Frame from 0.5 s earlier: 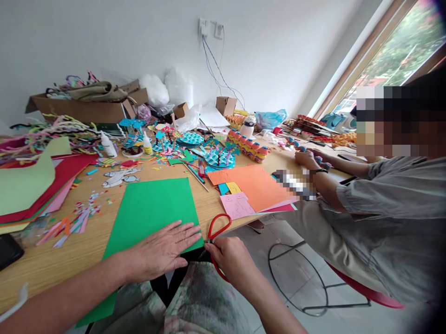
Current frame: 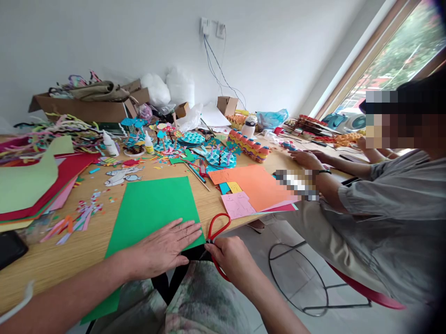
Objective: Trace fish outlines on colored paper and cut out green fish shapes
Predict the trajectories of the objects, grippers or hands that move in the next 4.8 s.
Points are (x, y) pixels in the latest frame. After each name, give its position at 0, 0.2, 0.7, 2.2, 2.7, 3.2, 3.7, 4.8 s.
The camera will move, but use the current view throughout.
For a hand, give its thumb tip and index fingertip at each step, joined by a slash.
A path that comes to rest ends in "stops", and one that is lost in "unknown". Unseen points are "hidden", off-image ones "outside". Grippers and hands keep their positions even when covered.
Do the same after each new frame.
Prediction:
red-handled scissors: (215, 242) (216, 244) (215, 242) (210, 242) (208, 239) (205, 238) (201, 242) (196, 242)
right hand: (208, 245)/(214, 258) (209, 247)/(215, 261) (209, 246)/(214, 259) (204, 245)/(209, 256) (204, 243)/(208, 252) (201, 244)/(206, 254) (198, 248)/(203, 257) (192, 249)/(194, 254)

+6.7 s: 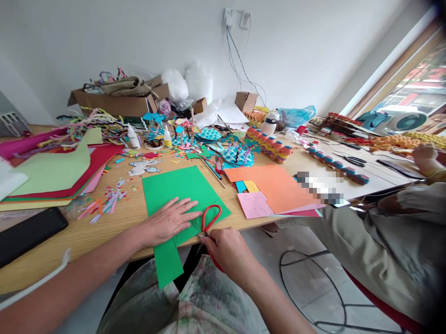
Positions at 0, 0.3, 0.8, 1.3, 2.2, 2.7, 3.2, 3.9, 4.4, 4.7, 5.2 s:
red-handled scissors: (208, 234) (208, 234) (205, 238) (201, 239) (199, 244) (221, 236) (228, 234) (240, 219) (242, 214) (238, 214) (237, 216)
right hand: (203, 238)/(209, 249) (205, 239)/(210, 248) (201, 244)/(204, 249) (197, 246)/(199, 252) (194, 251)/(195, 255) (216, 238)/(222, 255) (223, 235)/(232, 253) (234, 213)/(235, 227) (235, 204)/(234, 217) (231, 205)/(230, 217) (232, 202)/(227, 216)

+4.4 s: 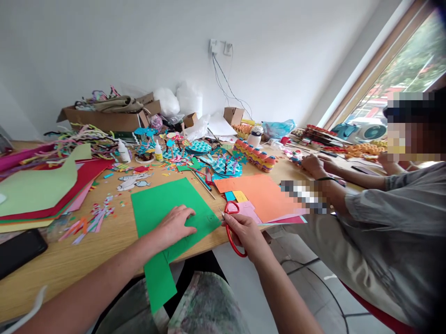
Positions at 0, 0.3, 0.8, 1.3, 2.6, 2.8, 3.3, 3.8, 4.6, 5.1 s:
large green paper sheet: (167, 206) (168, 205) (168, 205) (178, 224) stops
green paper strip with fish outlines: (197, 232) (195, 232) (196, 229) (183, 229) (188, 235) (188, 236) (178, 212) (140, 183) (150, 188) (152, 186)
red-handled scissors: (230, 225) (226, 225) (225, 227) (216, 255) (181, 261) (180, 264) (225, 246) (218, 219) (213, 204) (215, 207)
left hand: (194, 230)/(195, 217) (198, 229)/(197, 220) (199, 222)/(199, 217) (190, 214)/(180, 218) (182, 232)/(177, 232) (181, 232)/(177, 232) (173, 212)/(170, 211) (151, 189)/(151, 187) (157, 183)/(159, 185) (157, 181)/(157, 183)
right hand: (223, 215)/(223, 228) (219, 216)/(220, 229) (220, 213)/(216, 227) (208, 253)/(222, 269) (170, 269)/(175, 274) (171, 273)/(175, 278) (216, 250)/(225, 271) (212, 220)/(214, 228) (209, 201)/(209, 207) unknown

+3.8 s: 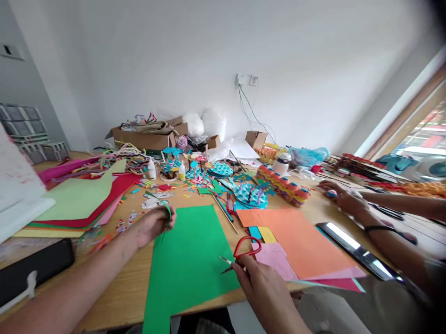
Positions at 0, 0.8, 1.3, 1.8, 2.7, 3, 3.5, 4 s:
large green paper sheet: (188, 258) (188, 258) (188, 258) (188, 258) (183, 238) (206, 195) (214, 178) (222, 195)
green paper strip with fish outlines: (164, 207) (173, 212) (175, 210) (167, 212) (139, 196) (102, 175) (176, 198) (190, 195)
red-handled scissors: (241, 262) (235, 240) (237, 244) stops
left hand: (175, 214)/(174, 212) (180, 207)/(182, 210) (180, 206)/(180, 208) (175, 205)/(171, 207) (151, 185)/(144, 189) (124, 176)/(119, 173) (183, 205)/(179, 205) (202, 210)/(203, 205)
right hand: (236, 264)/(237, 274) (231, 236)/(231, 243) unknown

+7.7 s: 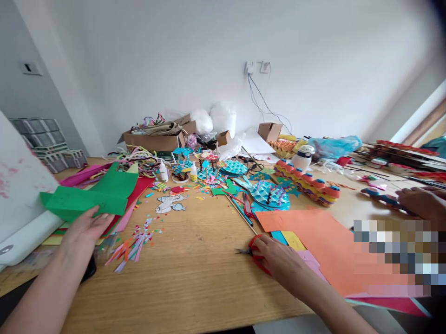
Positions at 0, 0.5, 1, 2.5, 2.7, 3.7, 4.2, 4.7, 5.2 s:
large green paper sheet: hidden hidden (88, 199) (101, 189) stops
green paper strip with fish outlines: hidden hidden (103, 194) (186, 194) (181, 191) (188, 196) (189, 198) (190, 200) (192, 202)
red-handled scissors: (258, 253) (258, 254) (245, 245) (214, 208) (207, 218) (206, 221) stops
right hand: (263, 255)/(254, 258) (264, 252)/(260, 257) (248, 245)/(246, 245) (205, 203)/(209, 212) (199, 216)/(205, 225) (197, 219)/(205, 230) stops

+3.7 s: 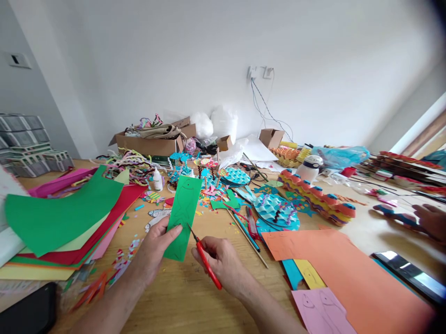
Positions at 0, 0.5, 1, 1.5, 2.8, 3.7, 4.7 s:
green paper strip with fish outlines: (183, 218) (184, 219) (185, 221) (188, 225) (181, 235) (170, 209) (187, 216)
red-handled scissors: (205, 258) (205, 259) (204, 258) (206, 259) (205, 263) (193, 275) (201, 264)
left hand: (186, 226)/(188, 217) (184, 224)/(187, 215) (187, 228)/(190, 219) (189, 232)/(194, 222) (180, 229)/(174, 233) (169, 214)/(162, 217) (186, 218)/(183, 217)
right hand: (193, 249)/(203, 263) (193, 249)/(203, 264) (193, 249)/(205, 263) (193, 247)/(203, 264) (195, 258)/(201, 271) (177, 265)/(183, 284) (187, 248)/(194, 269)

